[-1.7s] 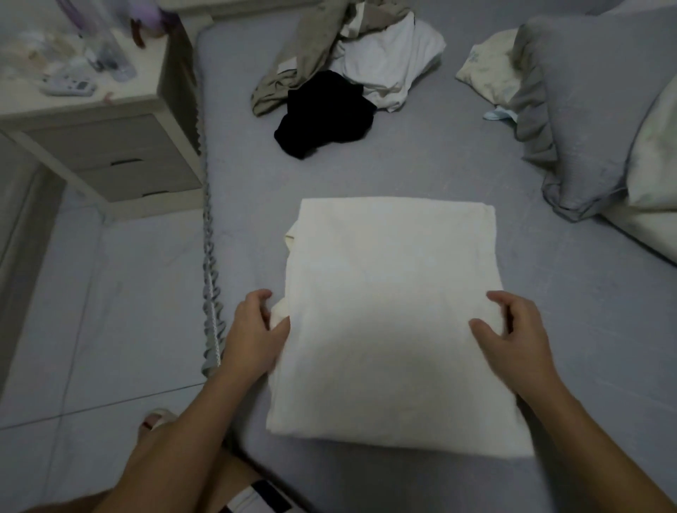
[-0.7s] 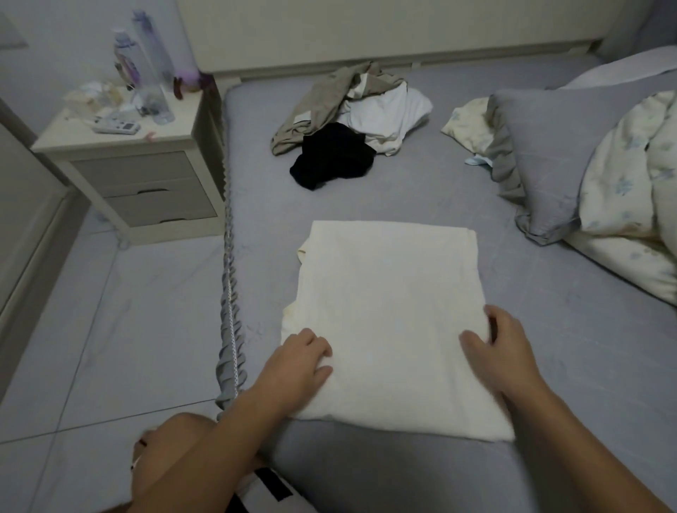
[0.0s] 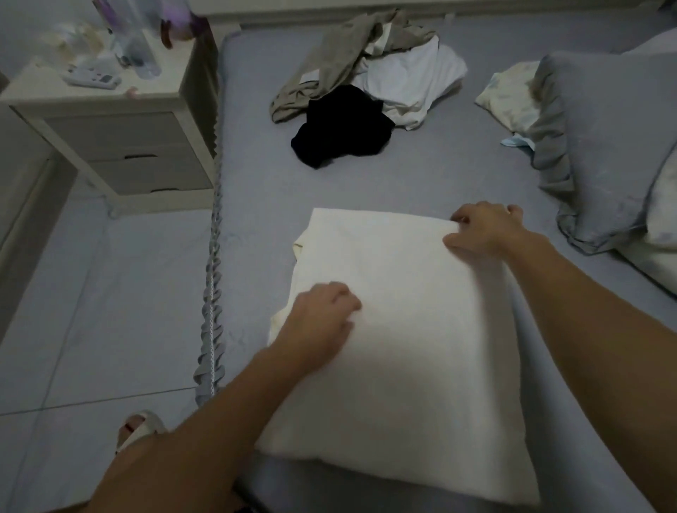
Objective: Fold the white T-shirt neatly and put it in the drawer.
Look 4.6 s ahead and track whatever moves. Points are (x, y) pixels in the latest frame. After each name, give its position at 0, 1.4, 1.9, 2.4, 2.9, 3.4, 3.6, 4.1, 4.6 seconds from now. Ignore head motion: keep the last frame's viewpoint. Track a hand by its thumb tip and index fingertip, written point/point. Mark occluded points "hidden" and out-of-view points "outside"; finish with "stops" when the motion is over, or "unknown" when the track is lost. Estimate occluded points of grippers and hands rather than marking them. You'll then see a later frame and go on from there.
white T-shirt with black print: (400, 347) (392, 418) (393, 427) (388, 384) (397, 393) (422, 381) (418, 393) (403, 348) (400, 394)
left hand: (349, 321)/(355, 303) (266, 433)/(288, 408) (300, 465)/(298, 430) (328, 422)/(346, 395) (435, 451)/(416, 431) (371, 374)/(368, 372) (361, 399)/(360, 397) (355, 399)/(352, 397) (328, 458)/(323, 423)
right hand: (447, 238)/(453, 222) (524, 481)/(504, 465) (529, 483)/(524, 483) (502, 398)/(509, 394) (454, 377)/(449, 372) (469, 377)/(465, 370) (466, 365)/(464, 365) (441, 399)/(448, 394) (465, 443)/(479, 420)

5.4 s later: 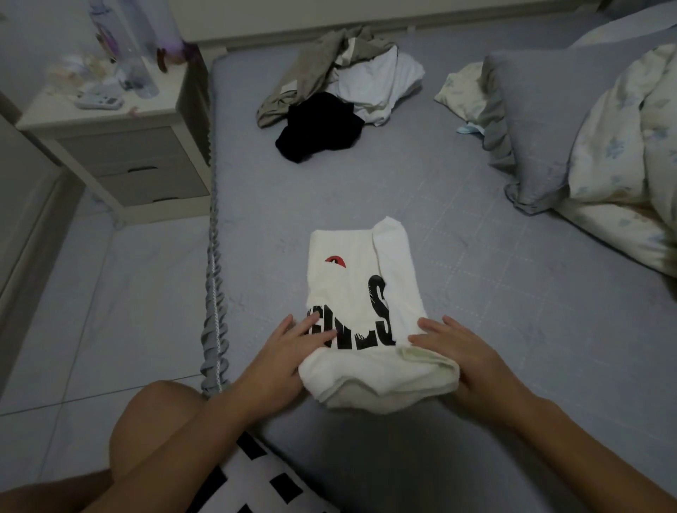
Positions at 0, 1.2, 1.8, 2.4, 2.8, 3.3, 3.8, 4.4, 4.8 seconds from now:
white T-shirt with black print: (370, 323) (360, 301) (369, 306) (396, 294) stops
left hand: (321, 357)/(339, 338) (337, 284)/(332, 255) (341, 297)/(325, 267) (186, 299)/(193, 283) outside unknown
right hand: (423, 367)/(414, 338) (355, 273)/(356, 236) (380, 270)/(393, 235) (273, 287)/(271, 250) outside unknown

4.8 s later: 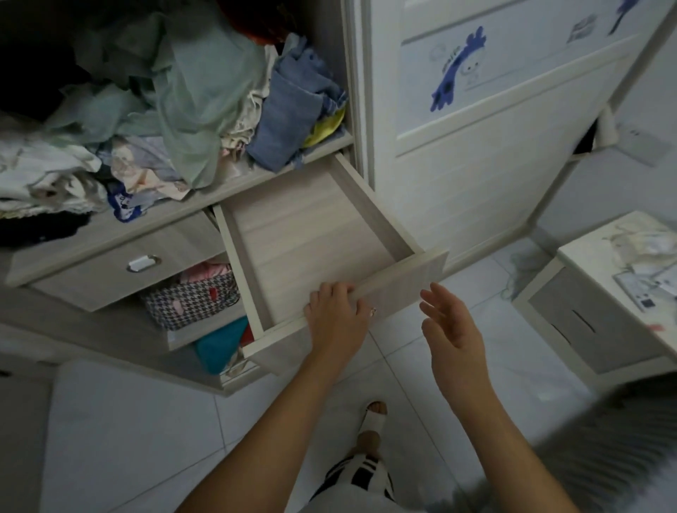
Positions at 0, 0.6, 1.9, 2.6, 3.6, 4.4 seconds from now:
white T-shirt with black print: outside outside outside (582, 491) (318, 271) (288, 245)
light wooden wardrobe drawer: (330, 275) (332, 289) stops
left hand: (362, 299)/(353, 290) (541, 350)/(548, 329) outside (652, 502)/(676, 486) (291, 259)/(274, 236) (288, 248)/(273, 231)
right hand: (426, 321)/(431, 285) (563, 383)/(584, 345) outside outside (338, 234)/(336, 230) (321, 223)/(322, 210)

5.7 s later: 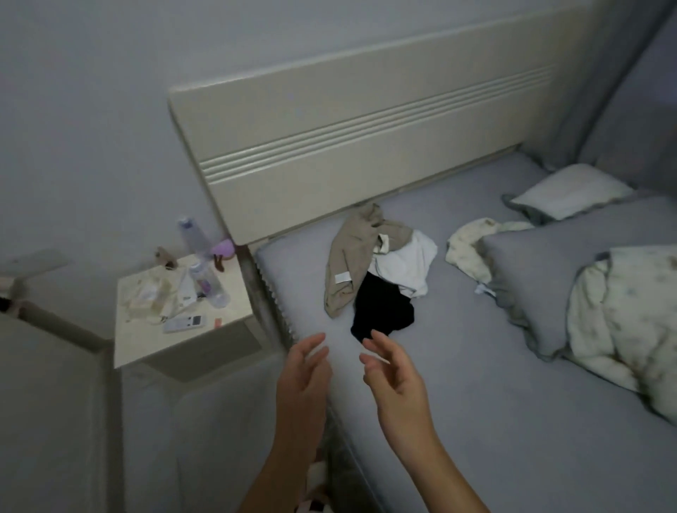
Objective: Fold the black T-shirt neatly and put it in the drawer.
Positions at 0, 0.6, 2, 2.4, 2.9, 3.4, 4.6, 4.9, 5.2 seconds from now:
black T-shirt: (381, 308) (381, 308) (481, 385) (468, 424) (470, 433) (490, 451) (501, 456) (483, 451) (488, 445)
left hand: (327, 362)/(327, 340) (375, 298)/(377, 286) (422, 365)/(435, 351) (407, 407)/(403, 385) (479, 415)/(480, 419) (490, 421)/(501, 405) (497, 375)/(504, 380) (464, 337)/(470, 340) (506, 375)/(510, 369)
right hand: (366, 359)/(370, 332) (409, 309)/(415, 297) (538, 461)/(531, 449) (511, 491)/(516, 489) (519, 467)/(512, 462) outside outside (574, 506)/outside (540, 440)/(559, 467)

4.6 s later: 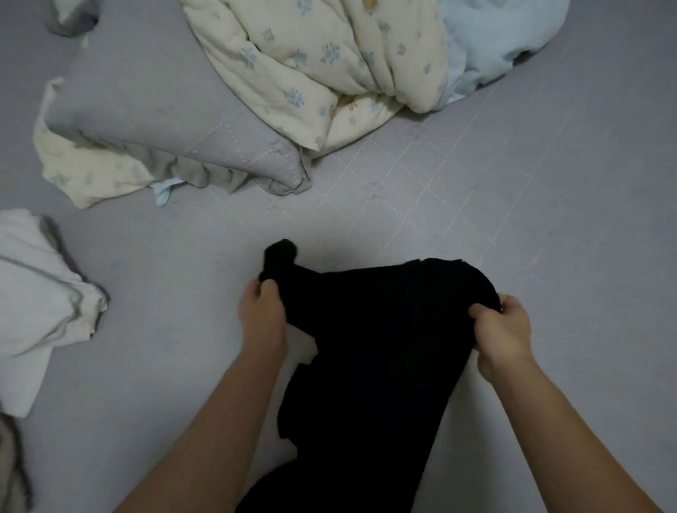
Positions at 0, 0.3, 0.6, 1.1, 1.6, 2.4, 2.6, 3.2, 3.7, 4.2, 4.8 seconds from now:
black T-shirt: (370, 370) (357, 376) (350, 379) (346, 361) (332, 368) (314, 362) (318, 356) (373, 407) (373, 406) (347, 392) (329, 398)
left hand: (272, 286)/(285, 281) (185, 298)/(192, 294) (280, 272)/(276, 257) (209, 285)/(218, 287) (283, 291)/(273, 272) (287, 335)/(274, 325) (319, 404)/(321, 392) (323, 435)/(299, 417) (284, 388)/(270, 396) (188, 413)/(200, 410) (201, 333)/(188, 310)
right hand: (470, 313)/(477, 300) (460, 308)/(473, 289) (378, 297)/(416, 289) (432, 280)/(421, 273) (339, 319)/(385, 280) (355, 337)/(366, 328) (313, 376)/(324, 380) (544, 432)/(546, 426) (444, 375)/(461, 345) (456, 319)/(454, 318) (396, 304)/(404, 294)

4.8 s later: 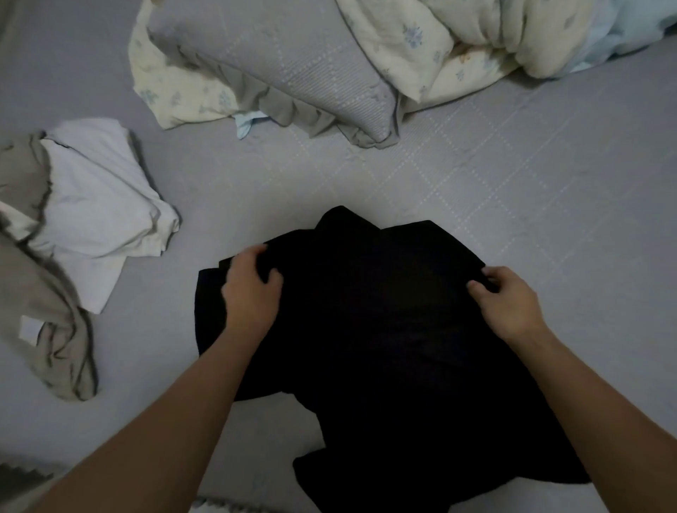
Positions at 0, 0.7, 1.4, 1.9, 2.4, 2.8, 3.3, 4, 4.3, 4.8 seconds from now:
black T-shirt: (386, 360) (387, 371) (486, 322) hidden (425, 370) (398, 371) (408, 372) (524, 347) (538, 339) (599, 353)
left hand: (274, 272)/(263, 248) (360, 280)/(347, 279) outside unknown
right hand: (470, 283)/(478, 274) (487, 367)/(492, 357) outside unknown

